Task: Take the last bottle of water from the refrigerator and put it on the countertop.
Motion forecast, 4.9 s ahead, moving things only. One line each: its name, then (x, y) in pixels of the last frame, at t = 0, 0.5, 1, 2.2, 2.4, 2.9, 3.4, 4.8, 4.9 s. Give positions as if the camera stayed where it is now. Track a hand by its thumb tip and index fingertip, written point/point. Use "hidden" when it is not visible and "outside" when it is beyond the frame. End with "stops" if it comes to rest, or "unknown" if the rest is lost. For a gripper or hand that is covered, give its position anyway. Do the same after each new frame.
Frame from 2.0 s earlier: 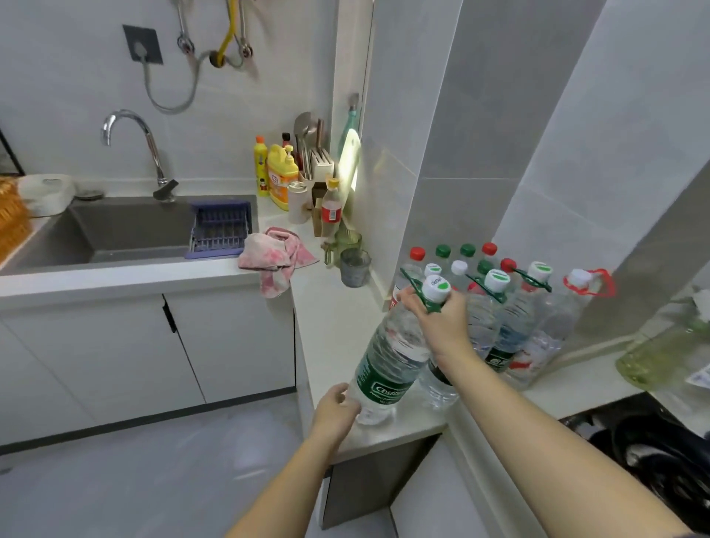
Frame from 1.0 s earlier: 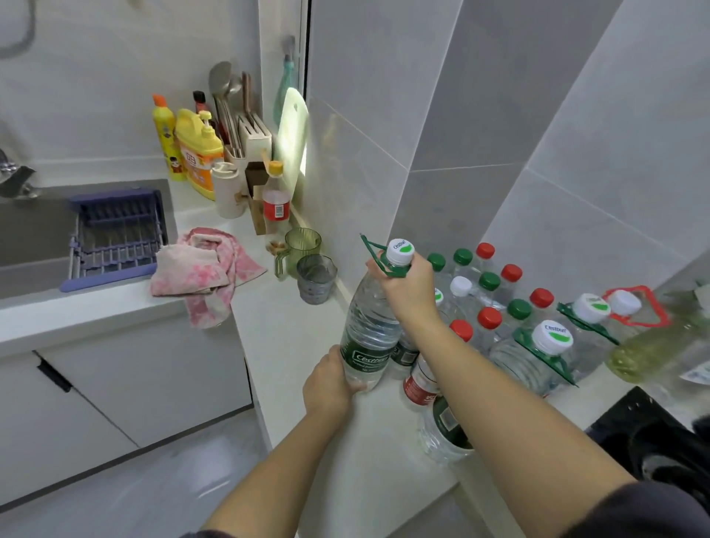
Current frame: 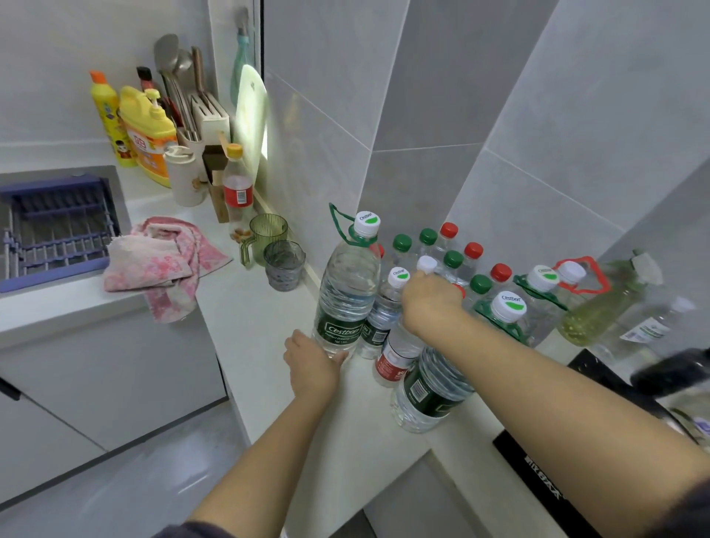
large water bottle with green label and handle: (347, 288) (347, 294) (347, 294) (347, 294) (347, 294) (347, 294) (349, 290) (353, 304) (353, 304)
left hand: (343, 353)/(304, 336) (375, 379)/(383, 370) (384, 381)/(391, 373) (448, 423)/(406, 355) (445, 420)/(403, 349) (400, 410)/(354, 360) (372, 366)/(306, 327) outside/(339, 468) outside/(295, 509)
right hand: (417, 311)/(422, 286) (418, 318)/(421, 302) (435, 317)/(426, 302) (468, 379)/(520, 344) (462, 372)/(525, 347) (462, 368)/(521, 352) (512, 351)/(479, 355) (470, 473)/(471, 405) (442, 492)/(436, 418)

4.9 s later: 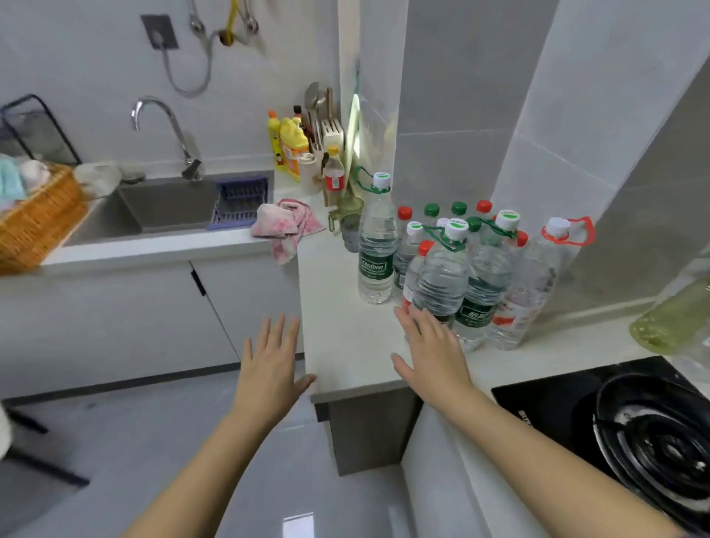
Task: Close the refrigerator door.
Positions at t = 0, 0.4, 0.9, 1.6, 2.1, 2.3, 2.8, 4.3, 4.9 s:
left hand: (316, 366)/(292, 311) (121, 420)/(77, 358) outside unknown
right hand: (391, 354)/(399, 306) (237, 352)/(231, 296) outside unknown

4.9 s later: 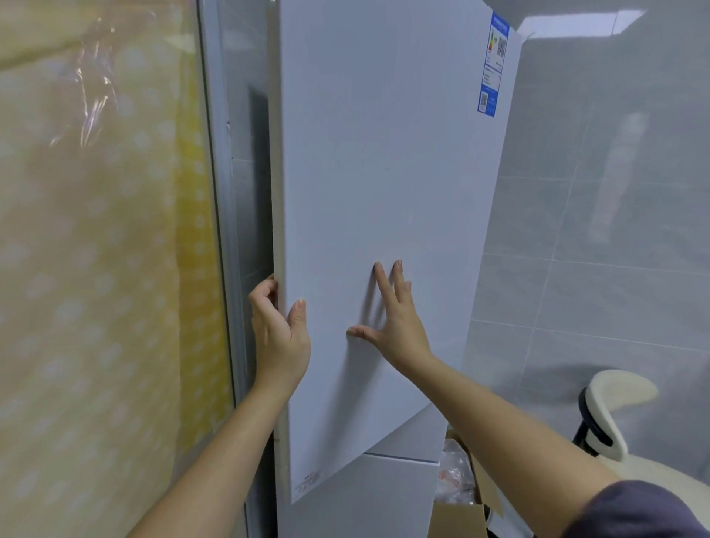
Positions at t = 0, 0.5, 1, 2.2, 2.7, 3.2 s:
white refrigerator door: (383, 235) (298, 225) (304, 218) (263, 192) (276, 191) (277, 189)
left hand: (299, 300)/(279, 280) (284, 290)/(270, 272) (280, 286)/(267, 269) (267, 241)/(263, 235) (272, 238)/(269, 233) (281, 241)/(264, 225)
right hand: (348, 327)/(380, 261) (338, 318)/(366, 257) (337, 315)/(362, 246) (312, 272)/(322, 224) (313, 268)/(323, 221) (316, 267)/(321, 221)

